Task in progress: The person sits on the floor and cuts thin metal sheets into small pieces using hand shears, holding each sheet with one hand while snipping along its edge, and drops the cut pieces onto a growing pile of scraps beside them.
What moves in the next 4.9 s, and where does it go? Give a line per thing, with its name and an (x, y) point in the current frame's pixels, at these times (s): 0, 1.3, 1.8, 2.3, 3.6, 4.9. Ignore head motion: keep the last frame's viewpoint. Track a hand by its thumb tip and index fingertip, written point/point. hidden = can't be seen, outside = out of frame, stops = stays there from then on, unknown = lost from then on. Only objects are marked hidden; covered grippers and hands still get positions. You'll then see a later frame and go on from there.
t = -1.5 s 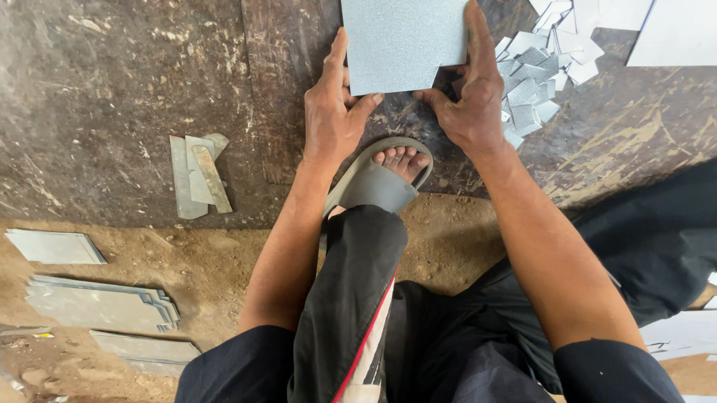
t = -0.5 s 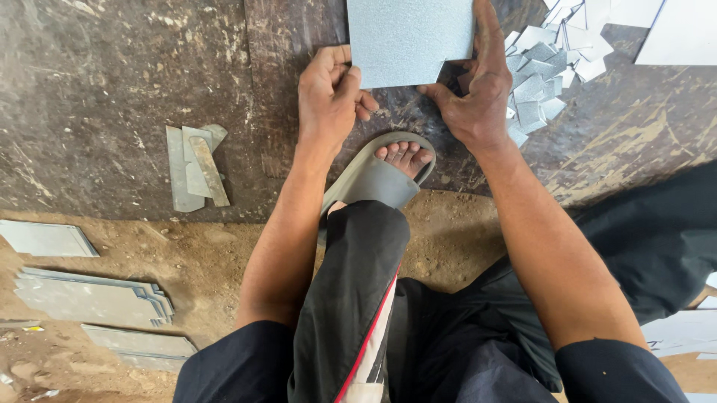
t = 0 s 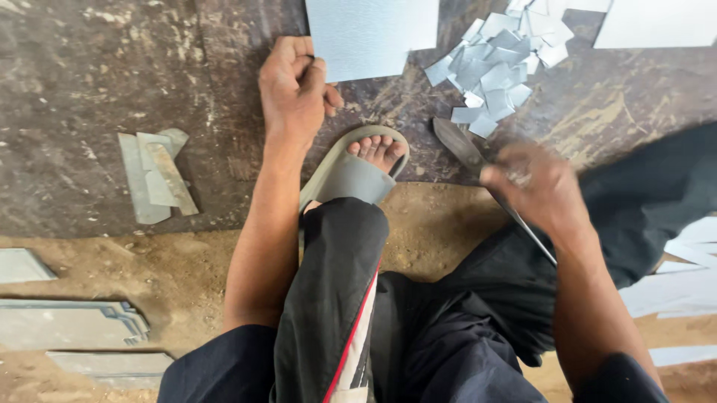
notched silver metal sheet: (370, 34) (397, 26) (397, 26) (398, 26) (408, 33) outside
long dark metal hand shears: (484, 170) (425, 127) (413, 118) (408, 116) (413, 120) (509, 51)
left hand: (319, 59)/(321, 51) (347, 52)/(349, 42) (348, 51)/(350, 41) (347, 51)/(348, 44) (356, 26)/(360, 5) outside
right hand: (479, 180)/(505, 156) (449, 203)/(444, 191) (442, 191)/(430, 185) (435, 186)/(440, 200) (446, 196)/(456, 201) (473, 143)/(467, 125)

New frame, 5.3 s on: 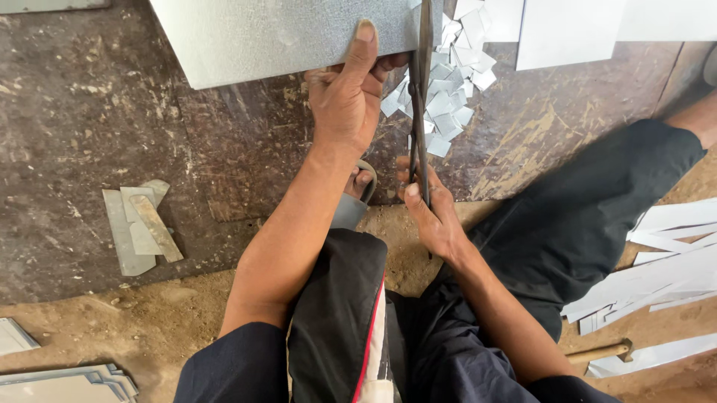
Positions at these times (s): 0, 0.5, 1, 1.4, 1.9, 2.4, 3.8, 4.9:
notched silver metal sheet: (286, 31) (271, 31) (272, 11) (270, 37) (245, 34) (223, 41) (346, 108) (334, 45)
long dark metal hand shears: (419, 101) (413, 105) (413, 96) (411, 113) (407, 111) (441, 207) (415, 180) (415, 180)
left hand: (366, 42)/(373, 40) (363, 44)/(367, 41) (364, 40)/(358, 23) (366, 55)/(366, 48) (367, 61)/(367, 58) (308, 67)/(299, 54) (296, 84)/(304, 74) (303, 97)/(282, 84)
right hand: (408, 187)/(403, 164) (403, 177)/(398, 158) (402, 163)/(399, 167) (398, 161)/(395, 163) (391, 170)/(393, 162) (471, 245)/(475, 240) (402, 126)/(404, 116) (352, 97)/(365, 71)

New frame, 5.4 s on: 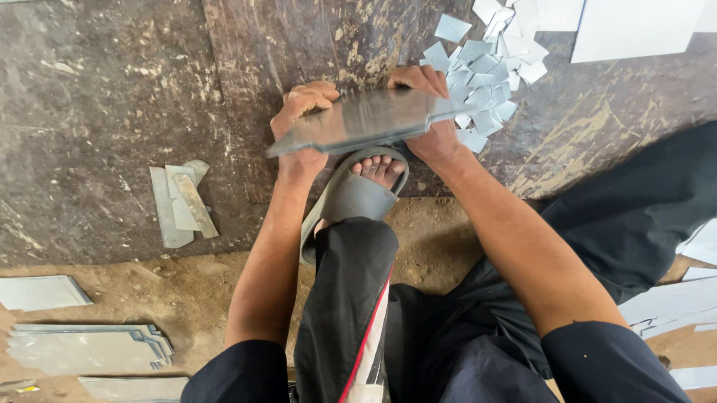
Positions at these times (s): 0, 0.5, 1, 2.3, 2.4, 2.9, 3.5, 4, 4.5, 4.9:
notched silver metal sheet: (364, 120) (352, 51) (356, 67) (336, 59) (334, 50) (341, 53) stops
long dark metal hand shears: (453, 176) (453, 176) (453, 176) (455, 161) (445, 157) (415, 133) (410, 127) stops
left hand: (333, 111)/(327, 101) (338, 83)/(313, 48) (344, 97)/(331, 65) (336, 73)/(306, 46) (339, 71)/(308, 46) (347, 74)/(318, 49) (348, 77)/(319, 51) (350, 78)/(319, 53) stops
right hand: (383, 94)/(383, 77) (403, 78)/(412, 78) (401, 100)/(411, 87) (482, 240)/(490, 246) (461, 231)/(470, 249) (430, 208)/(413, 209) (429, 206)/(411, 199) (421, 202)/(418, 217) (431, 195)/(417, 210) (415, 188)/(415, 209)

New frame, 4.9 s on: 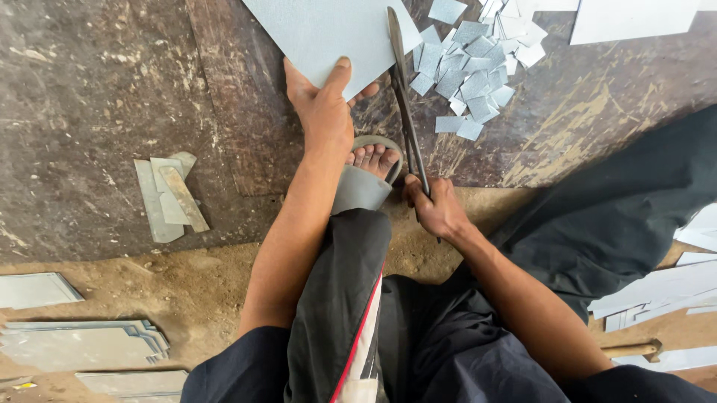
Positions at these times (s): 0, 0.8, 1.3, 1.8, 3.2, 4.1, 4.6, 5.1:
notched silver metal sheet: (334, 36) (343, 40) (345, 46) (339, 44) (354, 65) outside outside outside
long dark metal hand shears: (404, 110) (432, 138) (413, 127) (400, 124) (414, 146) (445, 106) (443, 83) (439, 82)
left hand: (345, 60)/(310, 34) (323, 78)/(325, 78) (314, 78)/(319, 79) (315, 81)/(318, 84) (309, 72)/(316, 52) outside (363, 4)/outside (363, 8)/outside
right hand: (410, 177)/(410, 198) (464, 208)/(452, 197) (462, 169)/(465, 166) (446, 171)/(477, 185) (466, 190)/(487, 190) (442, 197)/(437, 165) (431, 176)/(429, 136) (428, 170)/(425, 135)

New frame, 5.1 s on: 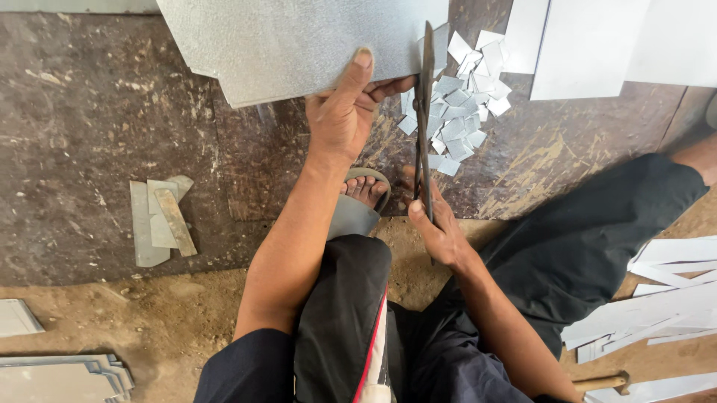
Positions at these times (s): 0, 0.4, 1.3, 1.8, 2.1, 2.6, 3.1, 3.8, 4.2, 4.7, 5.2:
notched silver metal sheet: (303, 45) (302, 44) (285, 76) (260, 58) (341, 91) (365, 137) (359, 143) (332, 137) (332, 139) (324, 135) (303, 100)
long dark metal hand shears: (422, 125) (414, 124) (407, 139) (408, 180) (407, 203) (407, 203) (407, 203) (407, 203) (403, 190) (399, 173) (394, 173)
left hand: (363, 62)/(381, 54) (359, 66)/(369, 49) (352, 103)/(361, 91) (329, 79)/(336, 70) (345, 134)/(348, 103) (341, 135)/(337, 108) (332, 148)/(321, 111) (324, 154)/(327, 156) (324, 155)/(327, 154) (322, 159)/(316, 145) (290, 155)/(286, 148)
right hand: (413, 202)/(409, 171) (410, 192)/(407, 190) (402, 200)/(405, 185) (419, 244)/(410, 226) (481, 139)/(467, 130) (396, 158)/(393, 158) (384, 161)/(379, 154) (365, 175)/(385, 139) (371, 180)/(387, 148) (384, 196)/(404, 163) (406, 224)/(416, 213)

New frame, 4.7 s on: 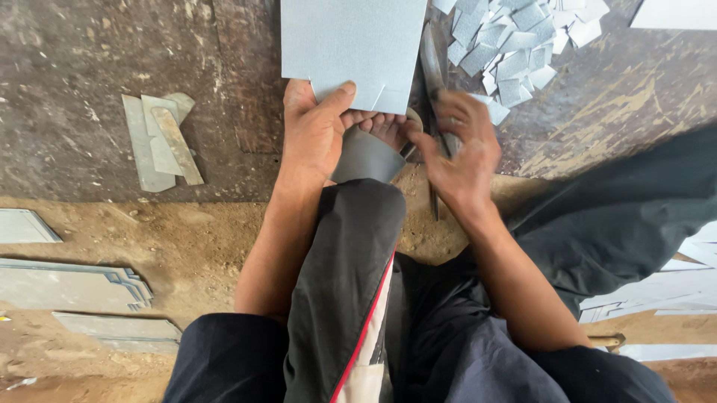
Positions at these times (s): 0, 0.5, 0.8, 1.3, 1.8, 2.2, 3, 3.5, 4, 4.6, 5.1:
notched silver metal sheet: (352, 50) outside (325, 9) (327, 20) (332, 22) (334, 30) (331, 34) (325, 25) (323, 6) outside outside
long dark metal hand shears: (439, 110) (430, 107) (455, 108) (480, 121) (441, 105) (428, 98) (419, 96) (415, 98) (416, 104) (513, 183) (505, 181)
small square metal offcut: hidden hidden hidden hidden hidden hidden hidden (353, 80) (348, 74) (427, 84) (495, 69)
left hand: (347, 83)/(341, 63) (309, 74)/(304, 65) (302, 79)/(298, 63) (320, 83)/(318, 79) (325, 74)/(317, 78) (326, 74)/(317, 77) (328, 75)/(318, 79) (329, 79)/(321, 65) (330, 64)/(320, 54) (412, 77)/(398, 41) (481, 58)/(455, 14)
right hand: (415, 136)/(447, 96) (435, 169)/(448, 158) (467, 175)/(470, 178) (505, 167)/(504, 160) (467, 134)/(480, 133) (463, 131)/(493, 137) (452, 127)/(488, 141) (440, 130)/(473, 139) (452, 144)/(478, 138) (510, 192)/(520, 171) outside

